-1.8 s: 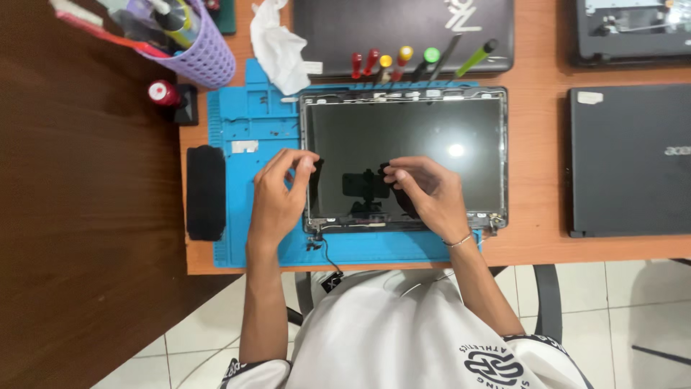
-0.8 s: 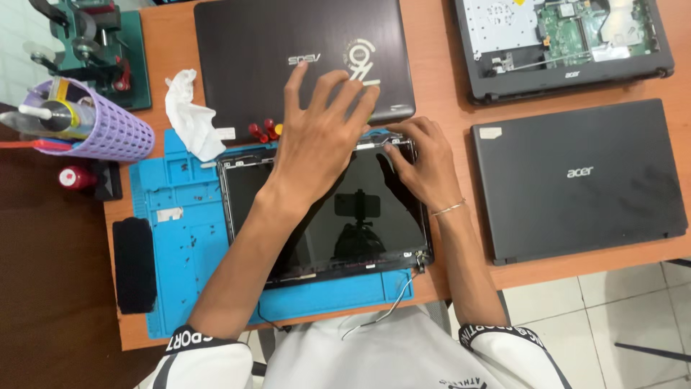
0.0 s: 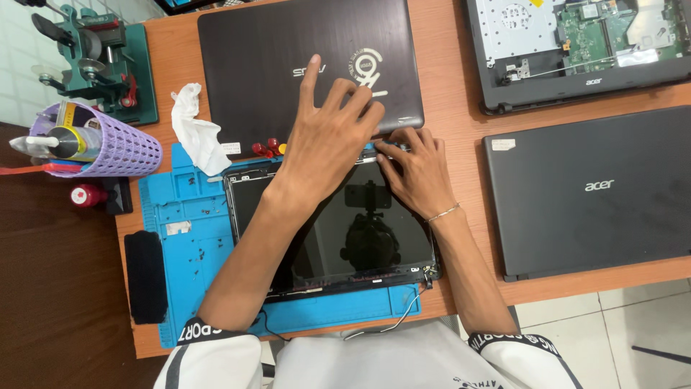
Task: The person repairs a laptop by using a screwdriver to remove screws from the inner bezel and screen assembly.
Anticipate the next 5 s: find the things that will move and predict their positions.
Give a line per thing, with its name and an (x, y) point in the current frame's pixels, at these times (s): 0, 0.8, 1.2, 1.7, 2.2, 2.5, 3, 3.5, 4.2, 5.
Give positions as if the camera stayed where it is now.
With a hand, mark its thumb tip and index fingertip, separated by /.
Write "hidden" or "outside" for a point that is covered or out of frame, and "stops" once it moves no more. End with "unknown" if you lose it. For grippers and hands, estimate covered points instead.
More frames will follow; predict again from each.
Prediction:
lime green screwdriver with black cap: hidden (363, 138) (255, 200) (134, 280) (117, 285) (132, 273) (130, 272) (141, 263) (150, 255) (164, 197)
left hand: (374, 128)/(365, 116) (361, 128)/(354, 112) (239, 199)/(224, 189) (118, 280)/(115, 272) (97, 290)/(94, 283) (114, 276)/(113, 269) (106, 278)/(107, 268) (119, 269)/(118, 257) (127, 258)/(124, 247) (152, 199)/(148, 189)
right hand: (374, 152)/(370, 138) (376, 157)/(375, 138) (347, 203)/(344, 181) (247, 254)/(238, 238) (207, 262)/(196, 250) (207, 258)/(197, 248) (201, 264)/(198, 245) (215, 250)/(216, 242) (222, 243)/(225, 236) (247, 205)/(243, 182)

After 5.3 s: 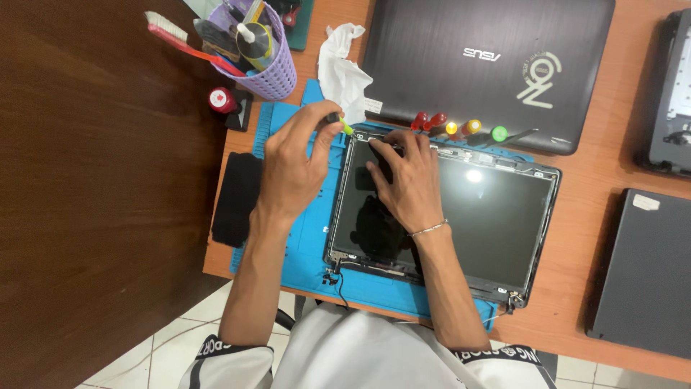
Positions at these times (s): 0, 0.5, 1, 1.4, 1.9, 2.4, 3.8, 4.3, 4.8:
left hand: (338, 122)/(335, 108) (342, 118)/(337, 105) (352, 116)/(340, 106) (363, 125)/(355, 109) (356, 128)/(358, 118) (346, 137)/(346, 122) (349, 141)/(356, 123) (353, 137)/(354, 122) (367, 130)/(348, 124)

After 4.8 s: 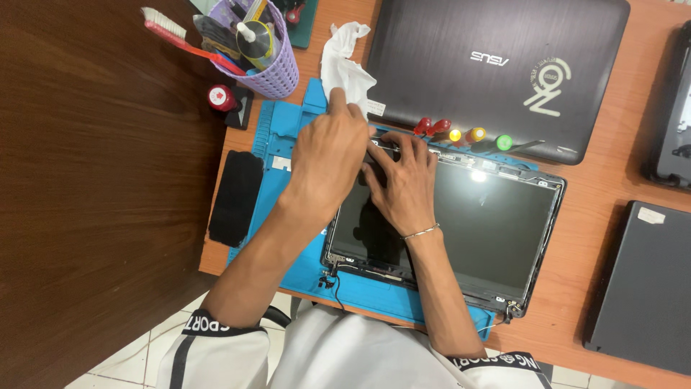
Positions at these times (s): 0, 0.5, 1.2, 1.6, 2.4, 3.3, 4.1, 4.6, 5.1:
lime green screwdriver with black cap: hidden hidden hidden hidden (274, 129) (261, 143) (285, 155) (288, 156) (293, 156)
left hand: (366, 131)/(347, 124) (348, 135)/(346, 126) (347, 129)/(347, 121) (347, 132)/(349, 123) (289, 127)/(284, 124) (270, 126)/(254, 142) (287, 138)/(287, 145) (290, 140)/(290, 148) (290, 143)/(290, 148)
right hand: (368, 170)/(367, 140) (367, 169)/(366, 140) (367, 169)/(366, 141) (365, 169)/(368, 140) (357, 169)/(361, 142) (327, 196)/(325, 173) (323, 202)/(320, 190) (328, 199)/(327, 192) (339, 187)/(340, 180)

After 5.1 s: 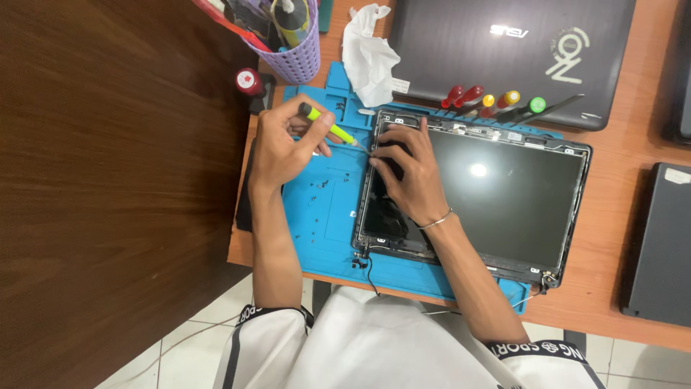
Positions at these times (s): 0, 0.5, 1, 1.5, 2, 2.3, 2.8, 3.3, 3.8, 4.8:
lime green screwdriver with black cap: (334, 130) (361, 100) (395, 86) (400, 89) hidden hidden hidden hidden hidden (355, 140)
left hand: (331, 116)/(330, 122) (367, 95)/(357, 95) (408, 81)/(389, 77) (416, 88)/(394, 81) (414, 92)/(396, 75) (401, 107)/(404, 94) (396, 106)/(397, 98) (400, 105)/(389, 96) (399, 105)/(391, 97) (359, 144)/(351, 130)
right hand: (374, 163)/(376, 155) (398, 146)/(409, 119) (405, 145)/(415, 119) (405, 146)/(416, 119) (408, 146)/(418, 120) (407, 146)/(418, 118) (406, 147)/(416, 119) (408, 138)/(420, 109) (406, 143)/(416, 116) (368, 149)/(367, 134)

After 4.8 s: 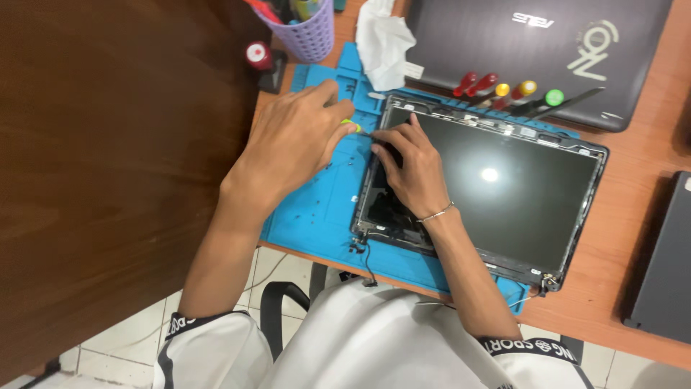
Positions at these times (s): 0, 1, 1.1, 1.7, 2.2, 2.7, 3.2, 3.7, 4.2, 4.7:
lime green screwdriver with black cap: (351, 126) (272, 200) (273, 198) (287, 198) (298, 200) (321, 196) (350, 181) (375, 156) hidden hidden
left hand: (354, 130)/(347, 115) (274, 201)/(266, 200) (274, 200)/(267, 198) (287, 199)/(274, 202) (297, 201)/(281, 204) (322, 197)/(303, 195) (348, 183)/(333, 179) (380, 164)/(367, 152) (403, 109)/(391, 102) (411, 93)/(401, 86)
right hand: (365, 137)/(364, 122) (331, 166)/(324, 158) (333, 170)/(325, 161) (332, 203)/(322, 193) (337, 204)/(339, 194) (357, 198)/(366, 188) (376, 188)/(385, 179) (394, 168)/(406, 158) (426, 142)/(439, 111) (423, 140)/(431, 108)

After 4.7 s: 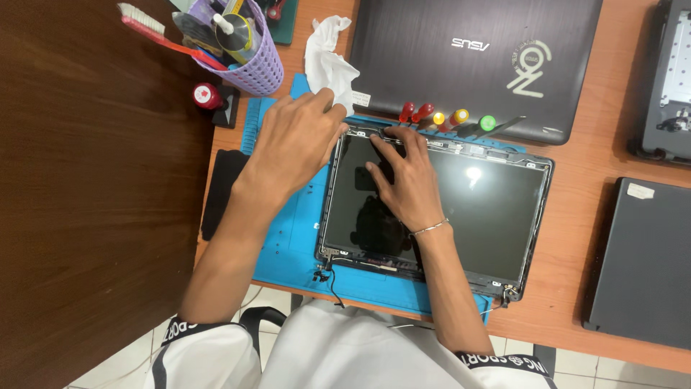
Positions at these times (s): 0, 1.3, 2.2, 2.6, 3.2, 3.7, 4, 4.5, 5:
left hand: (345, 129)/(335, 122) (356, 127)/(358, 115) (360, 119)/(342, 118) (349, 129)/(347, 121) (352, 129)/(353, 121) (350, 129)/(349, 125) (351, 127)/(348, 124) (348, 135)/(347, 123) (363, 123)/(346, 124)

